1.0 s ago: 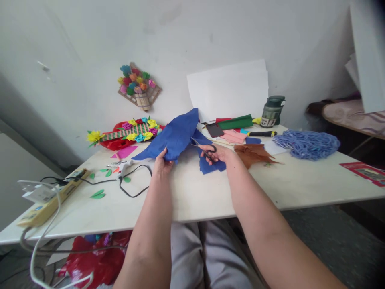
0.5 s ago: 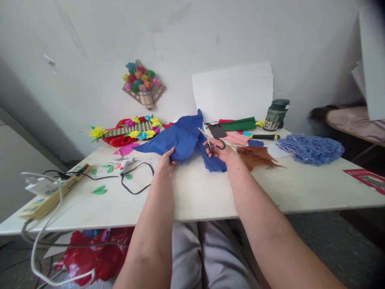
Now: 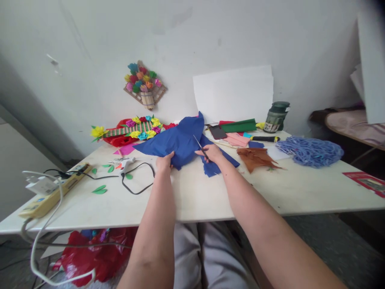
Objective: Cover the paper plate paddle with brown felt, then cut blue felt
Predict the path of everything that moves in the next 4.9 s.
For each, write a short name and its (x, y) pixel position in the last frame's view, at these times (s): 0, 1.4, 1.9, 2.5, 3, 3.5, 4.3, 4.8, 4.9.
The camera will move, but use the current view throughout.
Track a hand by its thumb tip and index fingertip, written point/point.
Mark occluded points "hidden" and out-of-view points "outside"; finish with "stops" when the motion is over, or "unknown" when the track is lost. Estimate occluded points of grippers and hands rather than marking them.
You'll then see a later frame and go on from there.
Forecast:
black-handled scissors: (202, 149) (197, 153) (197, 154) (196, 150) (184, 150) (193, 156) stops
left hand: (175, 151)/(168, 156) (188, 146)/(189, 148) (187, 146)/(189, 148) (183, 143)/(182, 139) (185, 143)/(186, 144) (197, 150)/(199, 153) (198, 149)/(199, 154) (199, 151)/(196, 157) (199, 151)/(195, 157)
right hand: (195, 151)/(200, 153) (195, 153)/(195, 159) (194, 154)/(195, 160) (196, 149)/(192, 156) (194, 150)/(196, 152) (194, 148)/(194, 150) stops

